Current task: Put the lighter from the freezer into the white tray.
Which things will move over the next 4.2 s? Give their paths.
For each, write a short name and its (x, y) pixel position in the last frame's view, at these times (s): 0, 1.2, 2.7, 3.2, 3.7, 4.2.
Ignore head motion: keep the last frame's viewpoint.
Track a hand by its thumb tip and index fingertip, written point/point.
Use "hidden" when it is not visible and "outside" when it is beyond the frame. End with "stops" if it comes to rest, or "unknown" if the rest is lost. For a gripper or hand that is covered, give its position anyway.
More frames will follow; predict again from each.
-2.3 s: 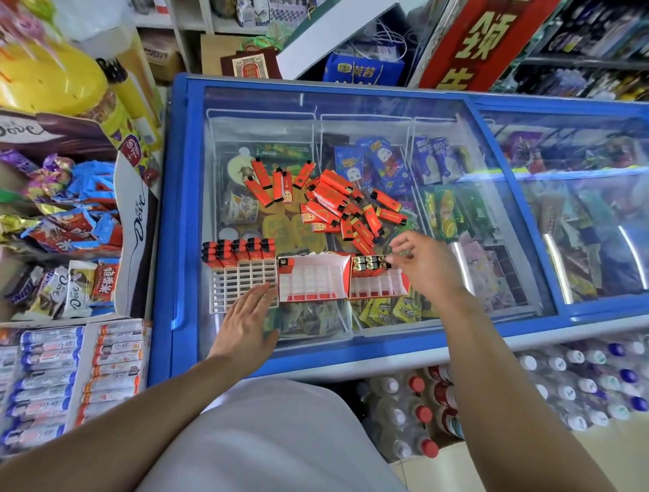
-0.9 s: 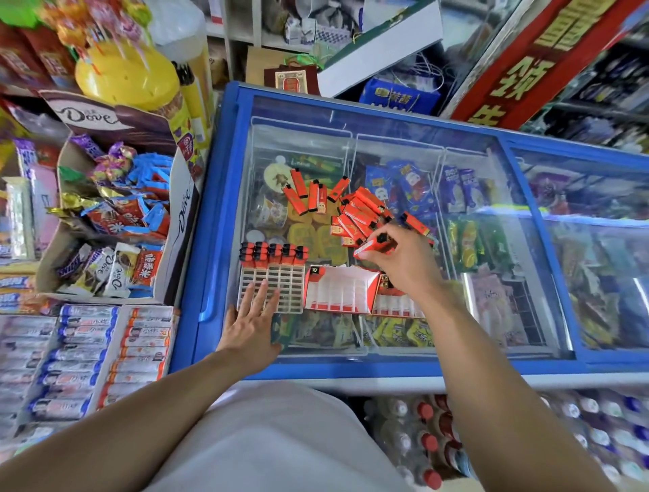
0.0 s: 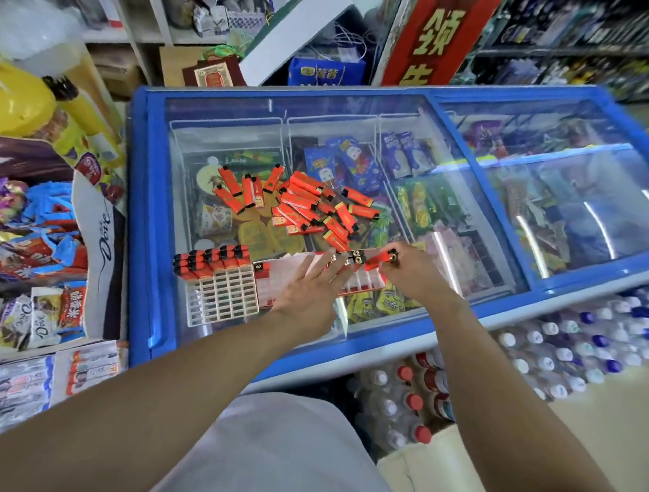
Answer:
red lighter with gold top: (380, 260) (372, 254) (365, 257) hidden hidden hidden
red lighter with black top: (364, 212) (364, 212) (363, 210) (303, 260) (275, 264) hidden
left hand: (333, 303)/(350, 257) (336, 299)/(358, 255) (264, 305)/(259, 257) (258, 322)/(255, 266) (260, 314)/(254, 264) (270, 310)/(270, 259)
right hand: (385, 264)/(379, 260) (368, 250)/(368, 263) (368, 220)/(376, 221) (294, 265)/(303, 259) (283, 266)/(280, 253) (320, 236)/(320, 224)

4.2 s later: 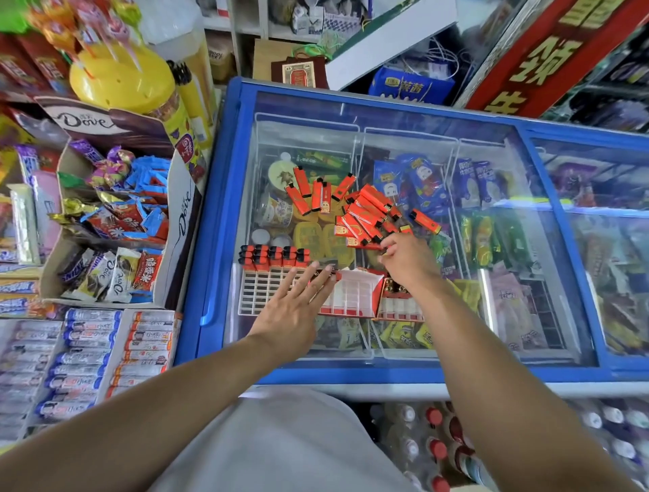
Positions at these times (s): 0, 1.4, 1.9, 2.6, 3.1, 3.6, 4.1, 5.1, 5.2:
red lighter with gold top: (389, 243) (454, 300) (429, 290) (413, 289) hidden hidden hidden hidden hidden
red lighter with black top: (404, 226) (404, 226) (404, 226) (409, 237) (369, 280) (346, 280) hidden hidden hidden
red lighter with black top: (396, 250) (396, 250) (396, 250) (396, 250) (396, 250) (396, 250) (395, 249) (324, 279) (322, 280)
left hand: (319, 319)/(330, 271) (378, 328)/(407, 289) (373, 329)/(401, 301) (337, 341)/(354, 310) (323, 346)/(340, 313) (319, 350)/(339, 319) (336, 322)/(355, 278) (304, 315)/(298, 278) (309, 316)/(299, 278)
right hand: (381, 256)/(383, 243) (452, 305)/(455, 295) (428, 298)/(429, 289) (406, 247)/(419, 254) (372, 277)/(367, 273) (344, 282)/(345, 268) (397, 258)/(410, 258) (319, 285)/(326, 276) (316, 286)/(322, 277)

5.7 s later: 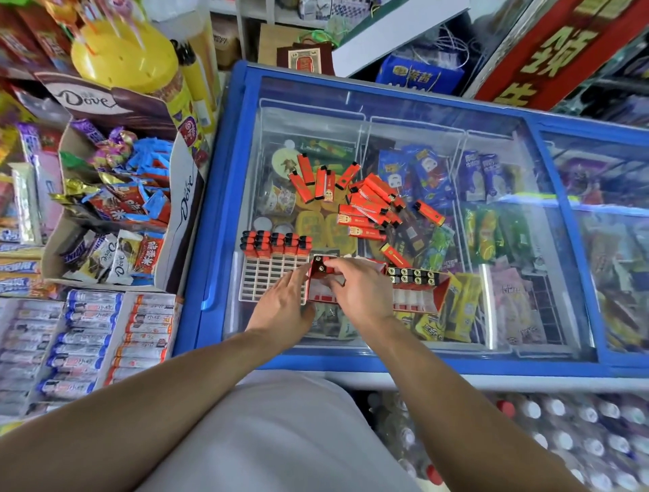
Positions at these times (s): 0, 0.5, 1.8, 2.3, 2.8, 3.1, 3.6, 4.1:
red lighter with black top: (396, 257) (396, 257) (347, 272) (335, 268) (330, 268) hidden hidden hidden
red lighter with black top: (367, 233) (367, 233) (367, 233) (367, 233) (365, 232) (370, 231) (281, 252) (274, 253)
left hand: (313, 303)/(307, 259) (309, 302)/(319, 256) (314, 309)/(319, 257) (314, 310)/(319, 259) (311, 312)/(330, 264) (308, 314)/(331, 264) (285, 309)/(284, 278) (279, 323)/(284, 286)
right hand: (325, 279)/(327, 263) (417, 262)/(414, 259) (346, 279)/(344, 268) (332, 272)/(333, 255) (374, 241)/(377, 227) (376, 237)/(381, 232) (284, 247)/(285, 234) (275, 257)/(279, 248)

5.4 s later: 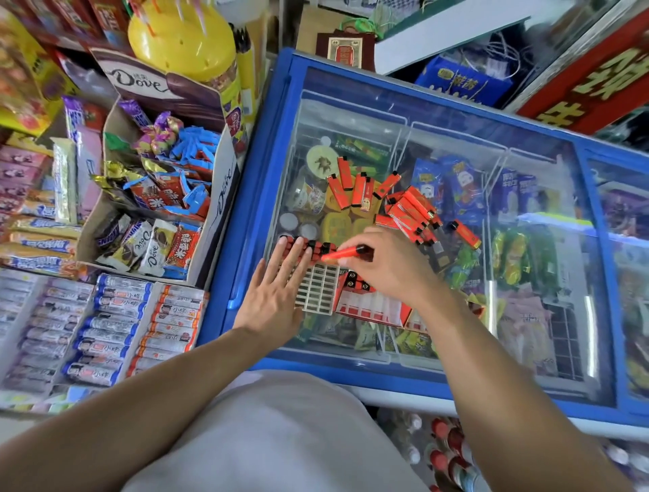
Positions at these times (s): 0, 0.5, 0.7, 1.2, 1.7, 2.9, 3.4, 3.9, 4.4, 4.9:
red lighter with black top: (345, 254) (323, 262) (325, 263) (324, 262) hidden hidden hidden hidden hidden hidden
red lighter with gold top: hidden hidden hidden (390, 227) (386, 220) (371, 221) (386, 221) stops
red lighter with gold top: hidden hidden hidden hidden hidden hidden (428, 278) (475, 323) (486, 309) (478, 308)
left hand: (293, 307)/(303, 247) (297, 308)/(304, 249) (299, 309)/(304, 249) (295, 311)/(304, 250) (304, 311)/(322, 253) (313, 309)/(325, 252) (375, 330)/(399, 288) (389, 353)/(429, 317) (395, 346)/(431, 305) (393, 344)/(430, 304)
right hand: (341, 258)/(339, 247) (327, 267)/(330, 257) (327, 266)/(332, 256) (327, 264)/(334, 260) (382, 234)/(382, 226) (365, 231)/(369, 219) (419, 282)/(432, 269) (476, 324)/(482, 314) (476, 308)/(479, 301) (478, 309)/(484, 287)

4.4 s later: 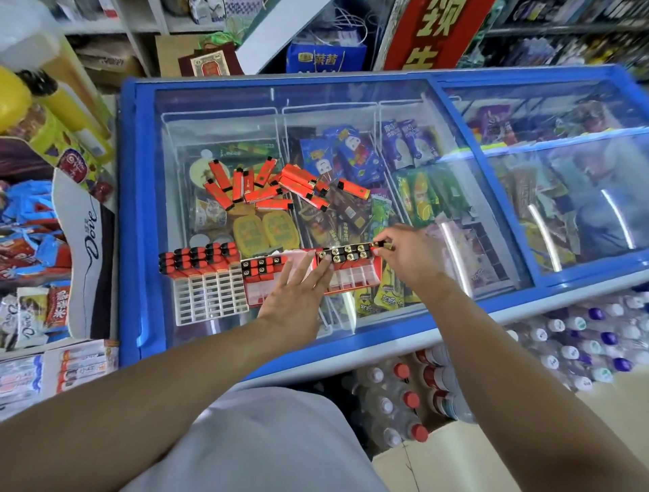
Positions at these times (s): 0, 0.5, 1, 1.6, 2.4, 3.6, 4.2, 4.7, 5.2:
red lighter with black top: (354, 189) (354, 189) (348, 188) (293, 251) (294, 253) hidden hidden hidden hidden
red lighter with black top: hidden hidden hidden hidden hidden (228, 243) (212, 247) (213, 254) hidden
left hand: (312, 313)/(329, 262) (310, 312)/(329, 262) (306, 308)/(330, 260) (265, 308)/(254, 257) (262, 311)/(263, 257) (210, 276)/(197, 221) (199, 265)/(196, 240) (206, 268)/(197, 237) (223, 247)/(220, 231)
right hand: (374, 249)/(375, 242) (373, 249)/(374, 228) (348, 195)/(351, 185) (290, 246)/(282, 237) (296, 251)/(295, 246) (226, 247)/(224, 238) (213, 249)/(213, 239) (211, 253)/(220, 236) (283, 210)/(279, 197)

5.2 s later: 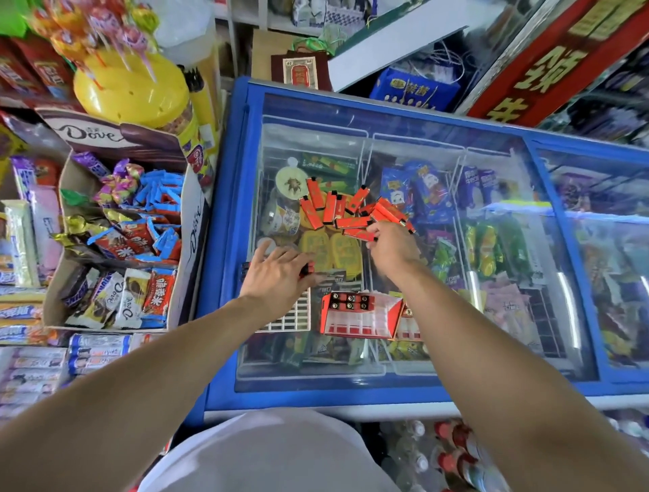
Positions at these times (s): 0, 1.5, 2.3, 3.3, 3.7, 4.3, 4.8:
red lighter with gold top: (360, 234) (463, 327) (463, 318) hidden hidden hidden hidden
red lighter with gold top: hidden hidden hidden (397, 251) (426, 266) (406, 327) (412, 318)
left hand: (321, 275)/(311, 253) (345, 345)/(363, 295) (390, 351)/(416, 310) (340, 348)/(354, 296) (340, 349)/(353, 296) (337, 353)/(354, 296) (340, 357)/(354, 299)
right hand: (372, 244)/(369, 230) (463, 328)/(462, 313) (458, 323)/(464, 314) (392, 261)/(398, 260) (432, 272)/(438, 263) (416, 330)/(418, 319) (411, 325)/(411, 315)

